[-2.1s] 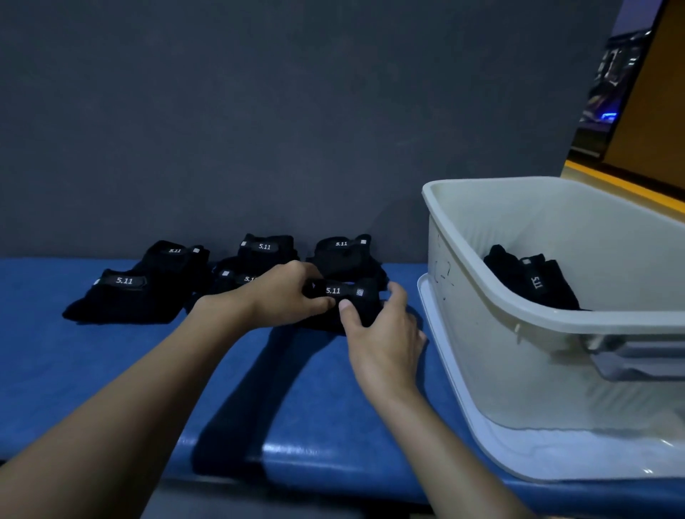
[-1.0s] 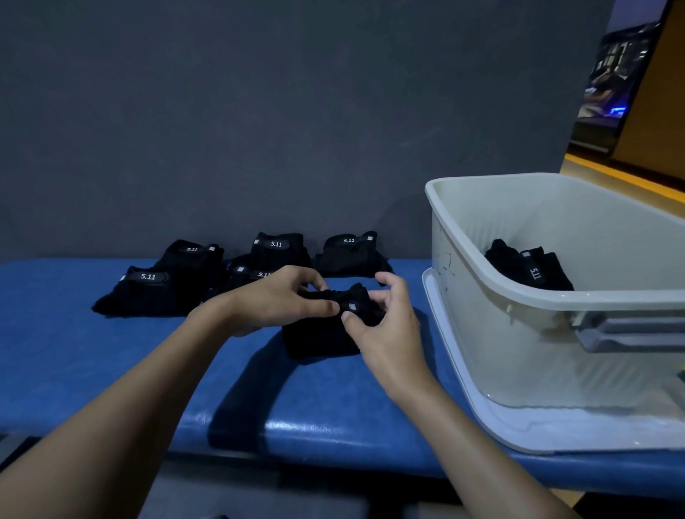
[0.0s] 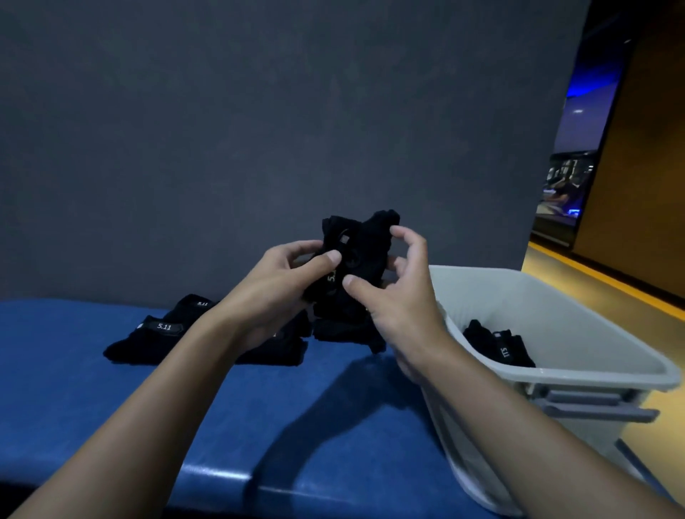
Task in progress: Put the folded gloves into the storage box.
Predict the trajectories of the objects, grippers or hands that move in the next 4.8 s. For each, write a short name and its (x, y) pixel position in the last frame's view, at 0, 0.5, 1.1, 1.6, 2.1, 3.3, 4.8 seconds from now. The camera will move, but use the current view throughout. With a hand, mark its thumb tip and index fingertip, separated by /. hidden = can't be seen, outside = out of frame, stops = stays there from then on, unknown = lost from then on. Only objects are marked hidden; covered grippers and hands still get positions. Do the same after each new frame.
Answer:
folded black gloves: (353, 268) (436, 246) (494, 276) (461, 314) (459, 322) (462, 332) (461, 320)
left hand: (339, 254)/(339, 247) (419, 234)/(404, 232) (450, 261)/(447, 270) (442, 291)/(440, 288) (443, 290)/(441, 290) (445, 291)/(441, 293) (356, 273)/(364, 276)
right hand: (344, 277)/(384, 227) (419, 260)/(451, 203) (482, 287)/(494, 244) (446, 323)/(454, 294) (443, 333)/(451, 300) (449, 340)/(443, 308) (419, 281)/(419, 266)

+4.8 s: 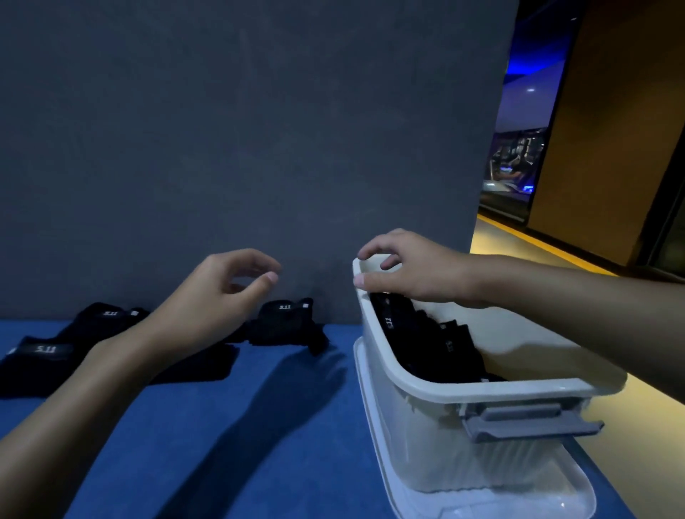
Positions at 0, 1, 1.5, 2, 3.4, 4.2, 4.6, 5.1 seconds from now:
folded black gloves: (203, 364) (174, 361) (178, 376) (171, 384) (156, 342) (374, 244) (452, 266) (452, 313)
left hand: (274, 271)/(285, 274) (152, 367)/(136, 345) (168, 354)/(149, 361) (172, 355)/(157, 370) (157, 314)/(159, 274) (365, 192)/(331, 161) (409, 225)/(386, 205) (383, 281)/(387, 276)
right hand: (350, 276)/(355, 257) (189, 355)/(228, 328) (190, 352)/(225, 344) (189, 366)/(217, 341) (185, 326)/(186, 295) (373, 223)/(385, 168) (441, 260)/(440, 222) (441, 307)/(442, 274)

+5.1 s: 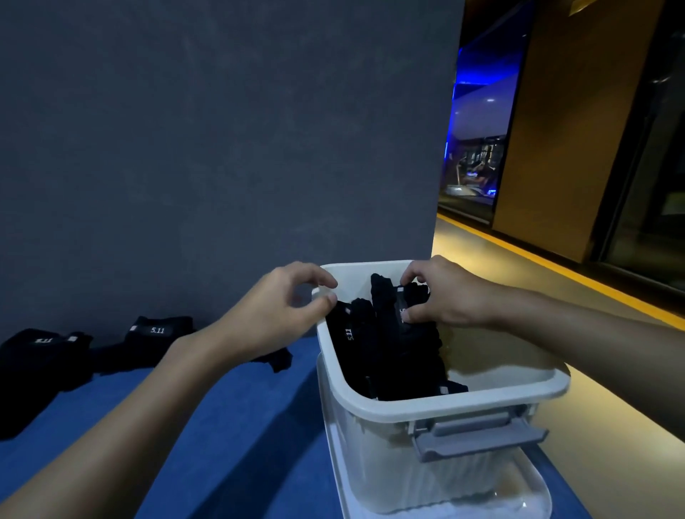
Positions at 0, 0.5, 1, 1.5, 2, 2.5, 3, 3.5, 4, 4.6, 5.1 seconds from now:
folded black gloves: (407, 321) (399, 328) (400, 333) (400, 335) (385, 321) stops
folded black gloves: (16, 401) (16, 401) (16, 401) (16, 401) (16, 401) (16, 401) outside outside outside outside (7, 451)
left hand: (335, 292)/(339, 287) (330, 293)/(336, 288) (328, 294)/(336, 292) (327, 293)/(335, 293) (233, 273)/(248, 276) (11, 355)/(24, 353) outside outside outside outside outside
right hand: (397, 315)/(398, 281) (388, 341)/(405, 316) (390, 351)/(385, 302) (398, 357)/(381, 299) (316, 301)/(312, 267) (91, 358)/(113, 328) outside/(2, 367) outside/(3, 372) outside outside/(4, 388) outside

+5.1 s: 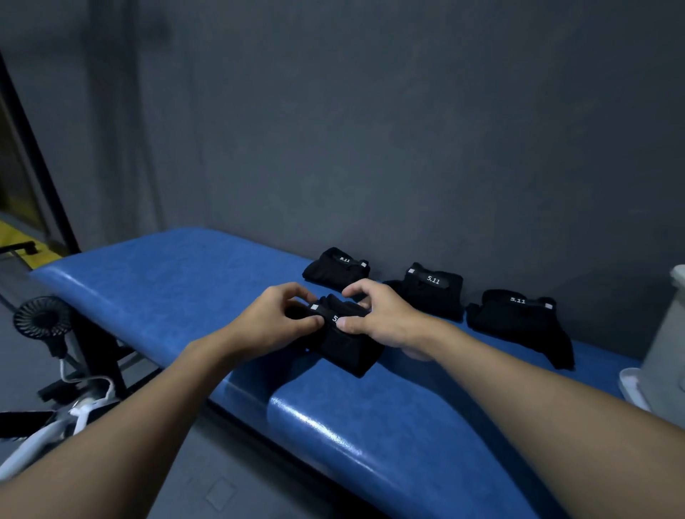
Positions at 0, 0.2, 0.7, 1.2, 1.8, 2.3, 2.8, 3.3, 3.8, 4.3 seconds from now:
folded black gloves: (342, 335) (352, 327) (418, 246) outside outside outside outside outside outside outside
left hand: (319, 320)/(315, 309) (329, 310)/(323, 296) (406, 208)/(365, 186) outside/(642, 113) outside outside outside outside (579, 265)/(585, 269) (442, 316)/(436, 299)
right hand: (333, 322)/(338, 294) (347, 308)/(351, 284) (439, 231)/(446, 192) outside outside outside outside outside outside (482, 269)/(493, 269)

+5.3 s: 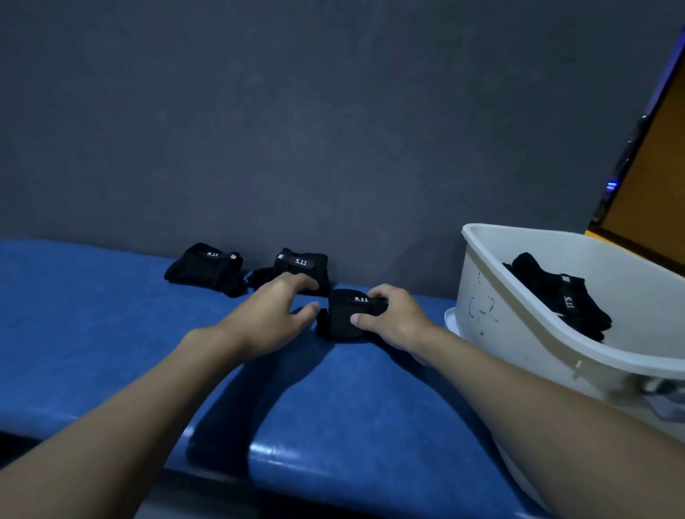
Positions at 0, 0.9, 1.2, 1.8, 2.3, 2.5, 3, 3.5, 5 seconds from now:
folded black gloves: (355, 315) (345, 341) (342, 342) (372, 310) (399, 263) (442, 236) (622, 223) (674, 290) (680, 336)
left hand: (318, 301)/(317, 282) (330, 336)/(316, 327) (330, 345)/(328, 324) (357, 302)/(339, 272) (386, 207)/(388, 219) (430, 179)/(428, 194) (620, 168)/(583, 168) (640, 241)/(604, 225) (536, 238)/(545, 248)
right hand: (344, 316)/(360, 299) (362, 331)/(396, 305) (349, 341)/(384, 299) (359, 304)/(402, 245) (395, 254)/(448, 162) (436, 229)/(493, 131) (621, 207)/(631, 131) (659, 280)/(637, 229) (644, 349)/(600, 289)

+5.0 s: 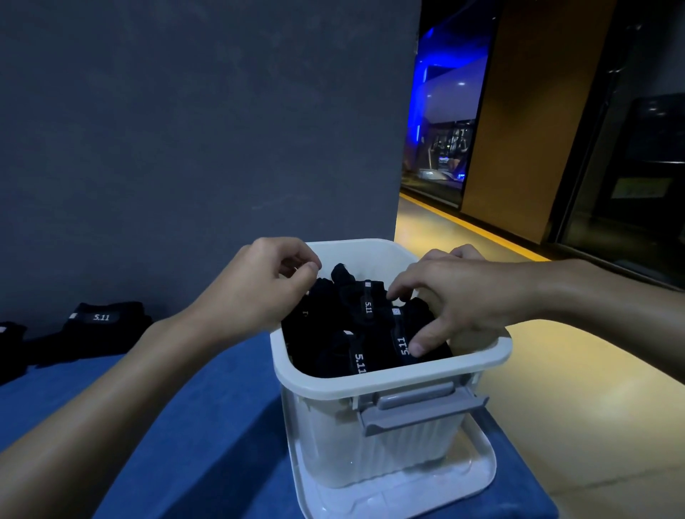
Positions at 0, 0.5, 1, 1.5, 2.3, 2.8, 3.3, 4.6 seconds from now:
folded black gloves: (417, 334) (402, 338) stops
folded black gloves: (98, 332) (98, 332) (98, 332) (104, 330) (106, 327) (93, 267) (188, 216) (318, 291)
left hand: (312, 260)/(321, 268) (147, 261)/(158, 269) (39, 358)/(54, 346) (53, 373)/(62, 324) (62, 335)/(53, 300) (57, 242)/(11, 217) (166, 170)/(128, 138) (280, 282)/(285, 267)
right hand: (400, 350)/(378, 296) (244, 275)/(257, 258) (67, 319)/(89, 312) (95, 315)/(126, 286) (97, 327)/(110, 297) (92, 281)/(95, 201) (182, 211)/(170, 147) (308, 310)/(301, 264)

